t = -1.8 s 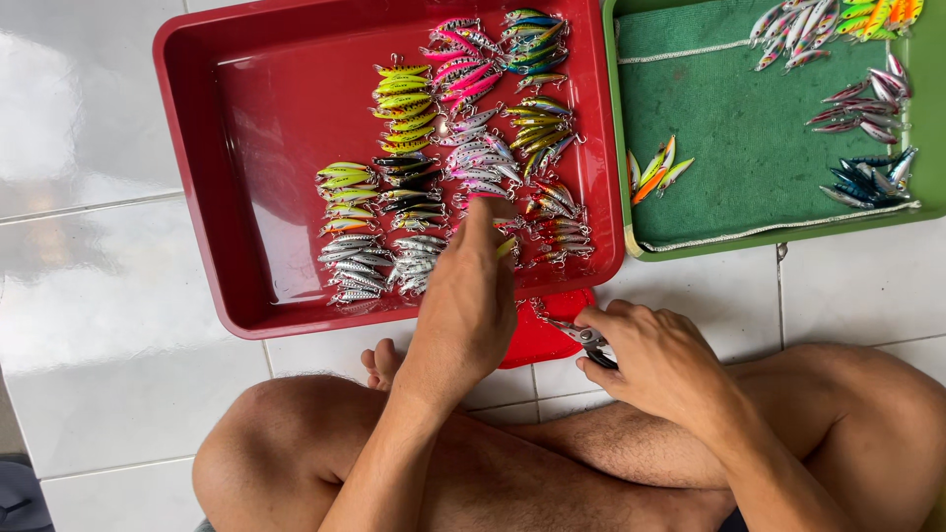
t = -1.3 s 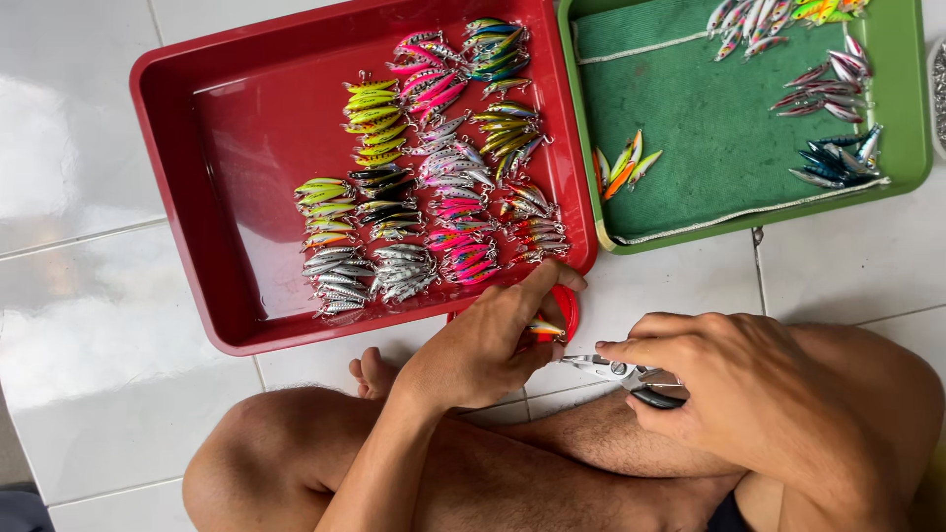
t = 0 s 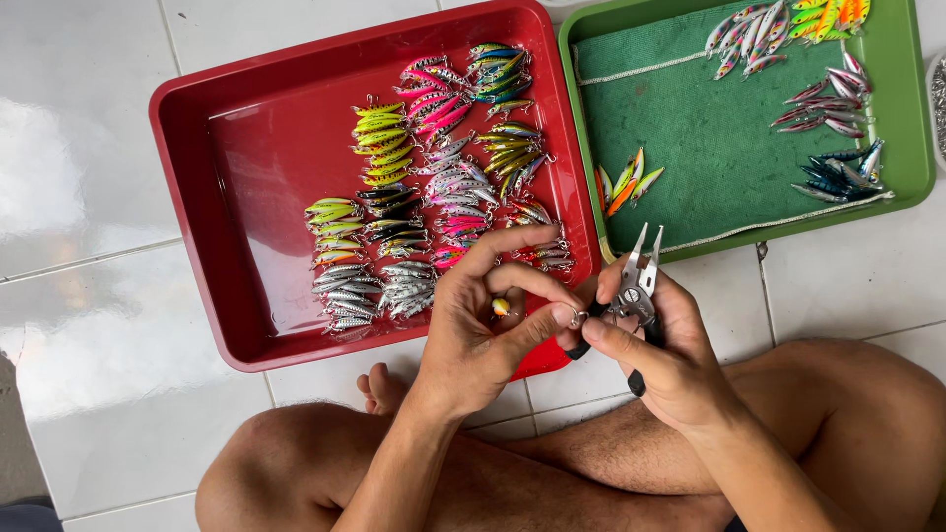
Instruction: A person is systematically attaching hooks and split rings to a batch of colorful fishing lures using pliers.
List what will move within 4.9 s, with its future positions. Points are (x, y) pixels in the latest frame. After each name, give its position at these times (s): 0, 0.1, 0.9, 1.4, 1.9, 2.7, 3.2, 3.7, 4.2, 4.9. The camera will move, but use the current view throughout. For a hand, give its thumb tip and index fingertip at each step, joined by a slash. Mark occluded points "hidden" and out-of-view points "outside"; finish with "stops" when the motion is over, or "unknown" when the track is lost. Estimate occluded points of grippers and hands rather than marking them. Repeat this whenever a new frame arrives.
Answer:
split-ring pliers with black handles: (633, 297) (628, 297) (655, 322) (648, 301) (581, 326) (569, 342) (587, 361) (562, 345) (593, 308) (558, 319)
yellow, white and orange lure: (501, 306) (498, 305) (503, 312) (499, 305) (477, 295) (484, 297) (485, 298) (488, 297) (486, 282) (510, 264)
small metal hook with split ring: (578, 316) (579, 313) (578, 317) (575, 313) (548, 285) (555, 290) (560, 291) (556, 285) (585, 235) (542, 269)
left hand: (573, 307)/(555, 234) (573, 304)/(550, 234) (567, 295)/(567, 253) (570, 316)/(577, 280) (545, 292)/(529, 244) (547, 299)/(520, 245) (551, 301)/(516, 248) (546, 295)/(518, 247) (515, 280)/(503, 251) (525, 288)/(531, 259)
right hand: (588, 328)/(602, 302) (585, 329)/(599, 301) (597, 320)/(620, 315) (587, 319)/(614, 307) (593, 343)/(559, 344) (581, 344)/(541, 377) (595, 342)/(570, 395) (577, 341)/(535, 367) (600, 287)/(577, 322) (561, 306)/(534, 336)

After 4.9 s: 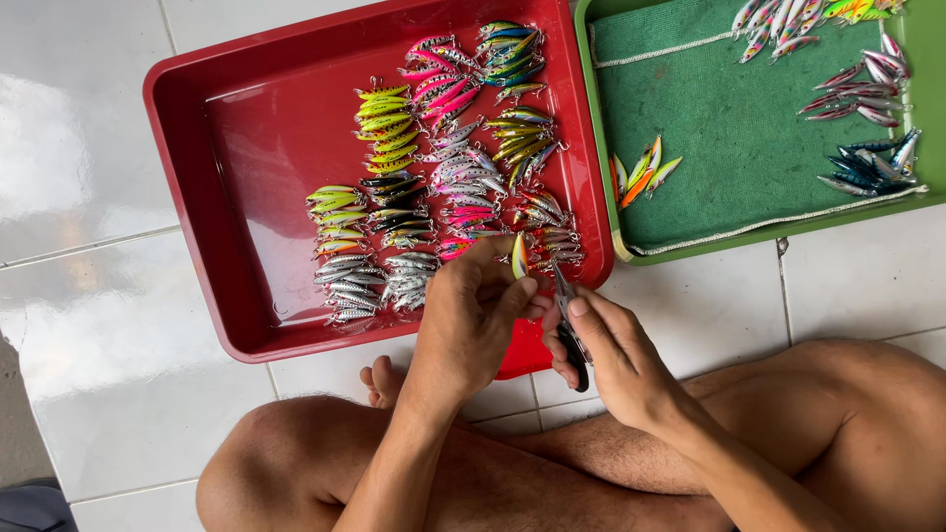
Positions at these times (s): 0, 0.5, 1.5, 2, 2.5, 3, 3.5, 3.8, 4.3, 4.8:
split-ring pliers with black handles: (569, 315) (564, 314) (563, 302) (569, 336) (567, 301) (568, 318) (570, 338) (586, 323) (592, 303) (596, 295)
yellow, white and orange lure: (520, 257) (530, 259) (532, 267) (520, 277) (531, 274) (529, 272) (528, 270) (470, 247) (322, 195) (328, 191)
small metal hook with split ring: (553, 262) (546, 270) (545, 278) (541, 285) (548, 283) (546, 283) (545, 279) hidden hidden hidden
left hand: (536, 282)/(542, 252) (541, 285)/(550, 256) (532, 286)/(539, 288) (525, 297)/(526, 302) (537, 294)/(546, 298) (536, 294)/(544, 293) (533, 293)/(542, 279) (453, 271)/(448, 247) (304, 203)/(319, 195) (324, 217)/(320, 193)
right hand: (573, 301)/(543, 332) (567, 303)/(543, 339) (566, 316)/(566, 334) (568, 311)/(566, 364) (570, 317)/(570, 332) (574, 313)/(573, 360) (569, 312)/(552, 355) (585, 302)/(561, 336) (593, 286)/(565, 313) (592, 281)/(567, 308)

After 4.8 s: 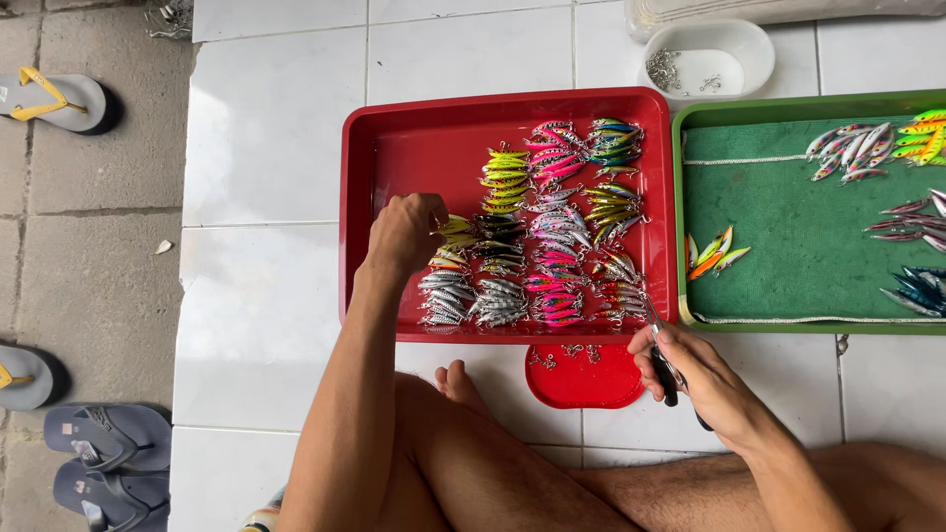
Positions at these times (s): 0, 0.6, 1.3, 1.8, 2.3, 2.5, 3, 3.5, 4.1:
split-ring pliers with black handles: (659, 349) (751, 276) (708, 323) (658, 397) (648, 378) (661, 385) (655, 382) (694, 410) (697, 345)
yellow, white and orange lure: (705, 265) (705, 265) (650, 308) hidden hidden hidden hidden hidden hidden
small metal hook with split ring: hidden hidden hidden (591, 355) (591, 355) (591, 355) (591, 355) (625, 382) hidden
left hand: (439, 243)/(441, 224) (442, 249)/(447, 222) (665, 323)/(661, 302) (570, 245)/(592, 257) (566, 263)/(595, 258) (576, 275)/(605, 275) (587, 290)/(610, 287) (615, 370)/(629, 382) (617, 324)/(625, 325)
right hand: (657, 335)/(631, 356) (736, 281)/(740, 267) (652, 332)/(676, 316) (658, 428)/(655, 391) (636, 399)/(647, 369) (643, 402)/(648, 367) (642, 399)/(644, 364) (682, 444)/(674, 395) (659, 360)/(667, 321)

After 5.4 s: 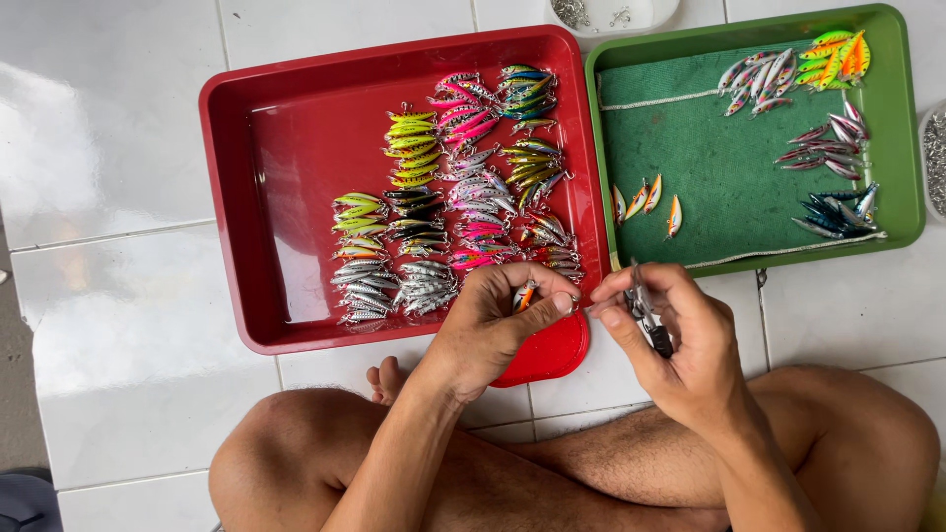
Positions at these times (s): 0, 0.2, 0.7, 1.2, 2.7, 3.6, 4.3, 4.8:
split-ring pliers with black handles: (643, 310) (599, 321) (576, 325) (578, 319) (572, 328) (601, 294) (572, 312) (572, 312)
yellow, white and orange lure: (525, 297) (512, 285) (509, 284) (508, 283) (511, 284) (547, 269) (536, 269) (543, 276)
small metal hook with split ring: (575, 303) (561, 283) (554, 278) (554, 276) (555, 278) (594, 235) (558, 268) (556, 266)
left hand: (576, 293)/(579, 293) (557, 282)/(562, 278) (553, 279)/(556, 276) (555, 278)/(559, 278) (555, 279)/(561, 278) (535, 261)/(550, 266) (543, 279)/(549, 248) (549, 285)/(558, 261)
right hand: (606, 308)/(609, 291) (607, 339)/(578, 327) (584, 334)/(554, 342) (580, 332)/(557, 317) (583, 327)/(555, 348) (612, 287)/(577, 306) (576, 307)/(558, 334) (576, 308)/(552, 330)

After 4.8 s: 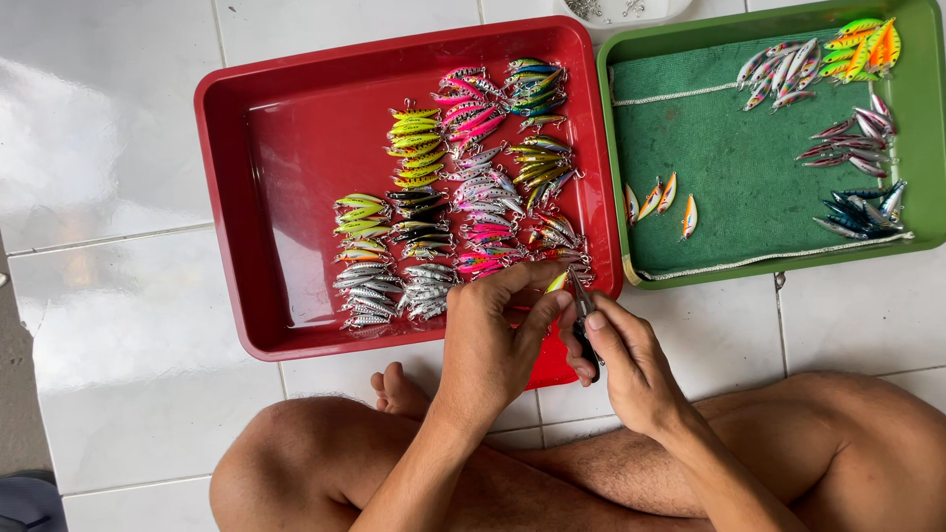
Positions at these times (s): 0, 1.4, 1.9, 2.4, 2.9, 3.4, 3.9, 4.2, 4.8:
split-ring pliers with black handles: (585, 318) (600, 341) (582, 334) (582, 312) (582, 341) (592, 356) (607, 355) (625, 351) (582, 348)
yellow, white and orange lure: (556, 282) (549, 291) (548, 289) (550, 295) (549, 297) (515, 274) (508, 280) (522, 309) (523, 307)
small metal hook with split ring: hidden hidden hidden hidden hidden (541, 333) (545, 340) (559, 345) (542, 332)
left hand: (563, 292)/(572, 266) (555, 299)/(562, 285) (556, 303)/(560, 277) (552, 305)/(558, 269) (551, 304)/(556, 275) (516, 279)/(525, 256) (511, 300)/(520, 260) (531, 320)/(542, 281) (533, 317)/(540, 282)
right hand: (590, 314)/(564, 336) (604, 321)/(590, 363) (590, 328)/(578, 353) (584, 333)/(576, 328) (586, 331)/(569, 366) (579, 365)/(592, 345) (585, 365)/(585, 355) (607, 363)/(602, 357) (566, 355)/(574, 341)

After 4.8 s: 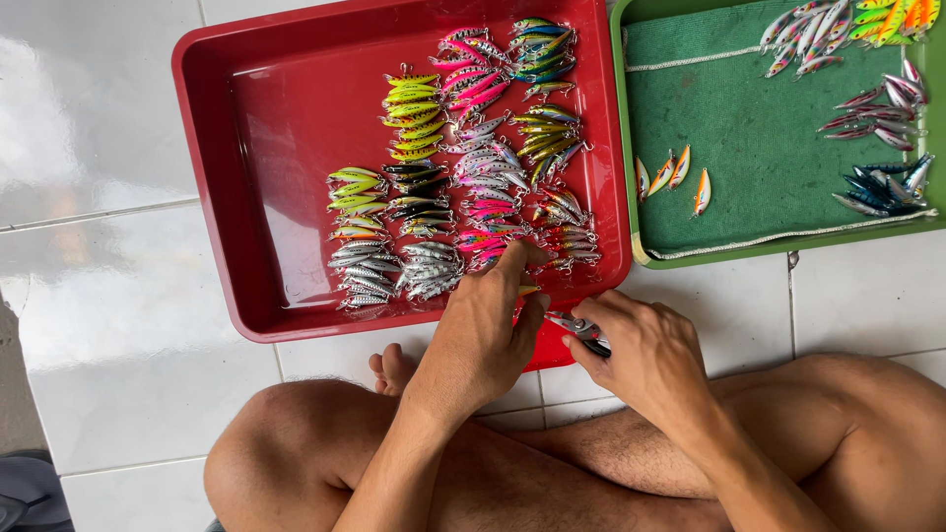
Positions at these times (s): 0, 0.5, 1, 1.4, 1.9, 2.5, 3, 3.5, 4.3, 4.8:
split-ring pliers with black handles: (587, 331) (628, 346) (637, 351) (651, 345) (643, 339) (639, 337) (631, 332) (633, 329) (644, 339) (640, 298)
yellow, white and orange lure: (526, 290) (538, 314) (533, 313) (530, 311) (537, 311) (538, 304) (535, 300) (545, 302) (533, 318) (533, 310)
small metal hook with split ring: (545, 315) (561, 341) (571, 350) (579, 337) (579, 330) (578, 320) (575, 313) (575, 300) (581, 330) (593, 311)
left hand: (537, 300)/(545, 263) (544, 327)/(571, 290) (563, 337)/(583, 293) (561, 320)/(575, 282) (562, 320)/(580, 282) (560, 316)/(575, 278) (542, 314)/(573, 276) (532, 316)/(582, 273) (582, 330)/(591, 297) (589, 305)/(596, 276)
right hand: (570, 338)/(578, 324) (619, 361)/(610, 350) (633, 368)/(619, 354) (640, 362)/(629, 350) (636, 357)/(627, 350) (640, 351)/(628, 346) (637, 341)/(631, 354) (635, 322)/(640, 347) (644, 359)/(629, 345) (612, 328)/(609, 300)

